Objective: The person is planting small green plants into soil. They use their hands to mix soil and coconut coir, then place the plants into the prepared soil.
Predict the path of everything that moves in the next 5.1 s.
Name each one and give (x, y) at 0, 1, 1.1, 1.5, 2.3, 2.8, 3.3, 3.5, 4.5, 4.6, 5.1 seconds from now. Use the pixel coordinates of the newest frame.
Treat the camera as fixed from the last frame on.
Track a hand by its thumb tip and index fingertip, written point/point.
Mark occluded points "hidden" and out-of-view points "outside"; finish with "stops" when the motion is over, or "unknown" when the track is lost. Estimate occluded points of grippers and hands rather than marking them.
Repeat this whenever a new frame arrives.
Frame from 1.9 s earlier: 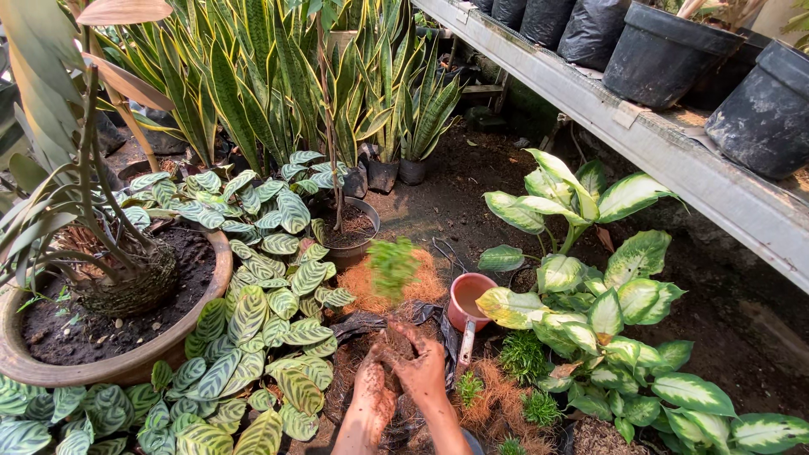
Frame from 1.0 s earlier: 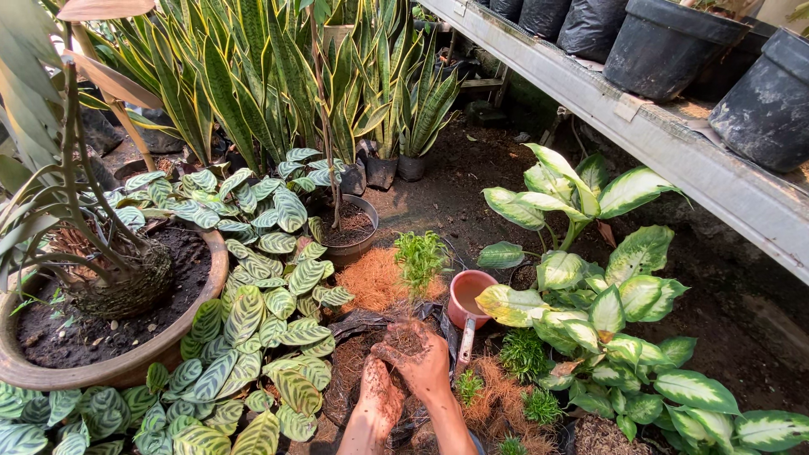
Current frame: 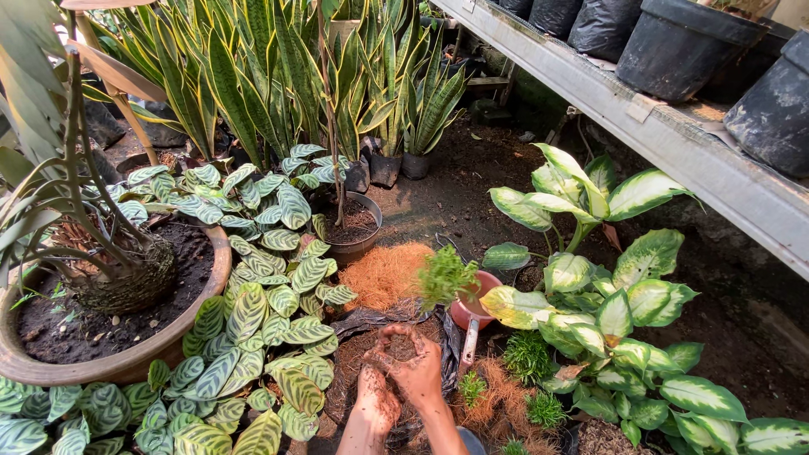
small green plant with soil root ball: (442, 283) (404, 312) (408, 325) (377, 295) (439, 283) (386, 273) (381, 269) (423, 292) (446, 297) (444, 291) (424, 305)
left hand: (378, 350)/(396, 343) (379, 353)/(388, 351) (375, 351)/(392, 349) (357, 348)/(387, 343) (361, 345)/(387, 333) (364, 354)/(385, 350) (368, 349)/(388, 349) (370, 351)/(387, 352) (366, 347)/(385, 342) (366, 348)/(385, 342) (379, 351)/(391, 348)
right hand: (375, 353)/(384, 339) (383, 353)/(384, 347) (388, 339)/(390, 337) (378, 346)/(376, 340) (377, 344)/(384, 334) (380, 349)/(390, 335) (381, 348)/(383, 332) (374, 358)/(371, 346) stops

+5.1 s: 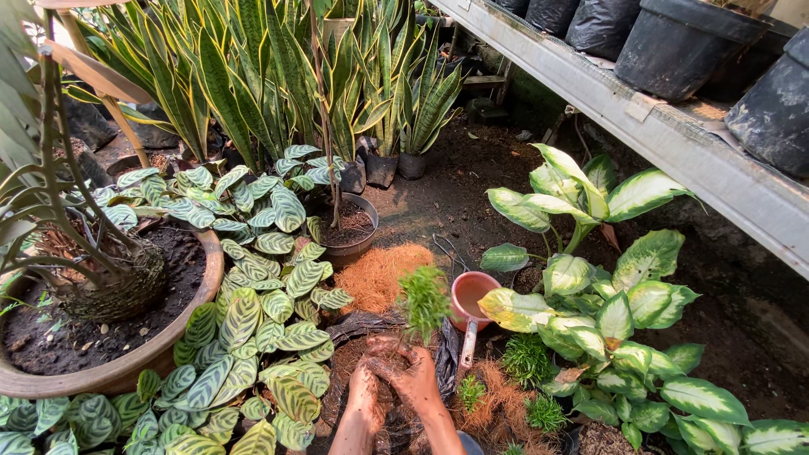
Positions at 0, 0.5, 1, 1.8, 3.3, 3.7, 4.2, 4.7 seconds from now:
small green plant with soil root ball: (422, 307) (448, 323) (411, 275) (449, 316) (427, 309) (443, 315) (411, 301) (403, 306)
left hand: (377, 354)/(389, 351) (362, 348)/(394, 346) (357, 349)/(386, 349) (380, 355)/(391, 351) (375, 362)/(390, 353) (369, 368)/(392, 357) stops
right hand: (373, 362)/(374, 344) (383, 358)/(397, 330) (385, 359)/(392, 341) (389, 345)/(387, 363) (378, 357)/(384, 355) (377, 355)/(388, 357) (377, 362)/(390, 350) (387, 350)/(389, 352)

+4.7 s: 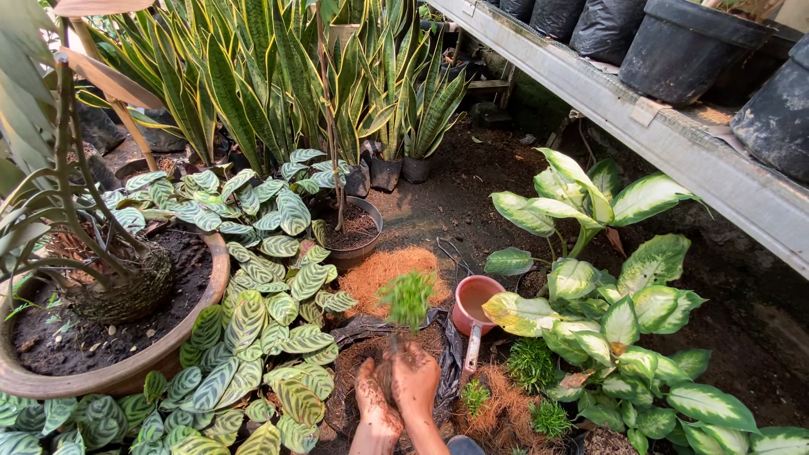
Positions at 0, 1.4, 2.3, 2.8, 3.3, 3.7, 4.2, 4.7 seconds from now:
small green plant with soil root ball: (407, 306) (437, 311) (417, 329) (421, 348) (463, 309) (419, 325) (434, 290) (384, 284)
left hand: (371, 365)/(394, 355) (379, 367)/(394, 361) (379, 368)/(393, 363) (371, 368)/(395, 368) (367, 366)/(387, 365) (369, 367)/(385, 368) (380, 354)/(397, 353) (359, 329)/(380, 332)
right hand: (391, 349)/(393, 351) (394, 359)/(394, 359) (383, 364)/(398, 363) (375, 363)/(377, 354) (401, 344)/(394, 357) (382, 362)/(391, 356) (382, 342)/(384, 348) (387, 377)/(387, 367)

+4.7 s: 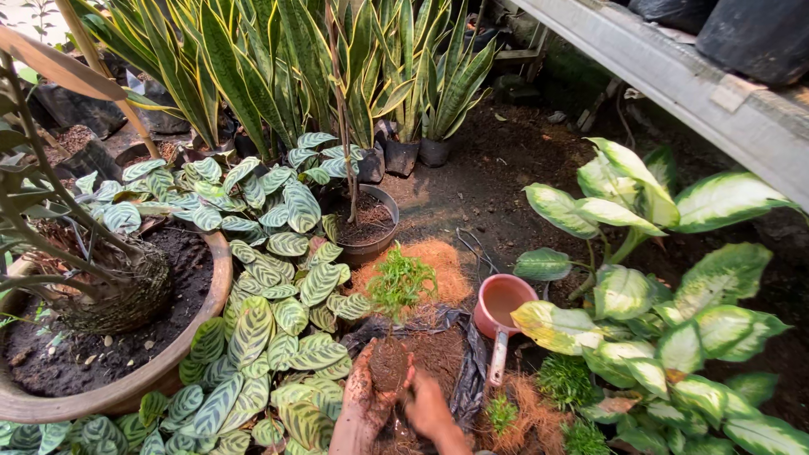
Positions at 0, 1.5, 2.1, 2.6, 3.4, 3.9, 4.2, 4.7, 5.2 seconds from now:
small green plant with soil root ball: (398, 291) (372, 301) (357, 291) (358, 295) (354, 297) (353, 298) (351, 299) (350, 320) (400, 334)
left hand: (371, 345)/(395, 347) (360, 347)/(377, 341) (360, 344)/(381, 338) (359, 347)/(381, 345) (357, 351)/(379, 349) (356, 353)/(379, 349) (356, 353)/(376, 348) (353, 359)/(377, 355) (383, 380)/(404, 376)
right hand: (402, 389)/(402, 377) (390, 410)/(413, 358) (400, 392)/(397, 381) (416, 416)/(401, 398) (422, 418)/(398, 393) (419, 389)/(415, 377) (419, 410)/(405, 389) (420, 370)/(419, 362) (420, 355)/(422, 333)

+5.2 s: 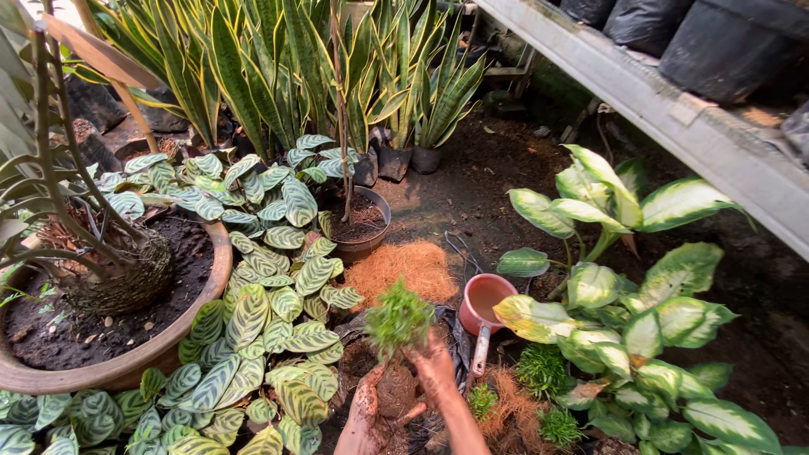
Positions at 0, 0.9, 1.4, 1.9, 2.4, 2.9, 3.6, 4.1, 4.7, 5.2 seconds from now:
small green plant with soil root ball: (398, 325) (425, 335) (399, 358) (417, 337) (358, 380) (402, 345) (418, 314) (404, 286) (390, 313) (415, 311)
left hand: (380, 365)/(400, 364) (383, 368)/(391, 363) (388, 390)/(395, 358) (384, 370)/(398, 365) (365, 371)/(384, 368) (374, 371)/(395, 369) (376, 374)/(391, 371) (382, 372)/(400, 367) (368, 354)/(389, 342) (382, 353)/(403, 343)
right hand: (415, 344)/(418, 325) (396, 387)/(405, 367) (392, 400)/(401, 355) (394, 381)/(414, 362) (382, 389)/(387, 364) (387, 388)/(396, 372) (398, 387)/(402, 366) (392, 368)/(415, 337) (370, 385)/(392, 348) (384, 369)/(401, 342)

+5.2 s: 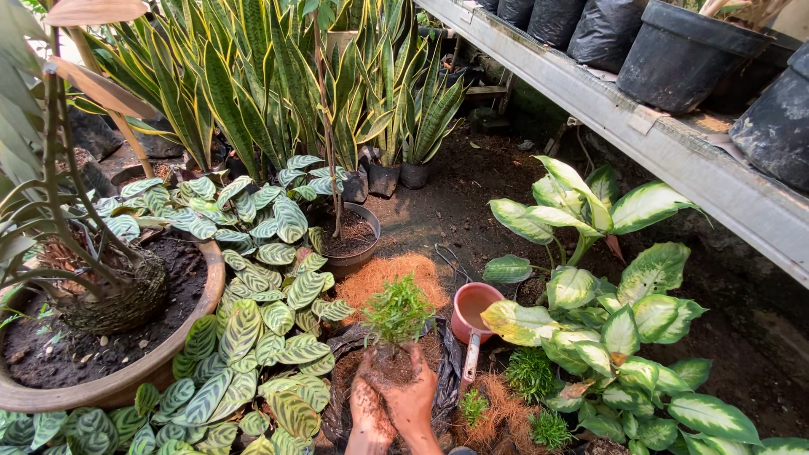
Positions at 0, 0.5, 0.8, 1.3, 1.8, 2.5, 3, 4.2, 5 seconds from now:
small green plant with soil root ball: (398, 317) (400, 336) (411, 329) (402, 312) (411, 326) (402, 331) (406, 307) (429, 312) (419, 323)
left hand: (368, 359)/(388, 349) (375, 371)/(389, 356) (377, 367)/(387, 352) (380, 359)/(394, 351) (370, 364)/(390, 355) (374, 367)/(381, 375) (363, 353)/(378, 336) (367, 368)/(384, 357) (368, 357)/(390, 352)
right hand: (368, 372)/(384, 346) (395, 364)/(396, 350) (388, 365)/(393, 351) (383, 372)/(387, 352) (383, 376)/(383, 357) (391, 368)/(392, 349) (372, 360)/(388, 339) (361, 373)/(373, 354) (370, 363)/(378, 350)

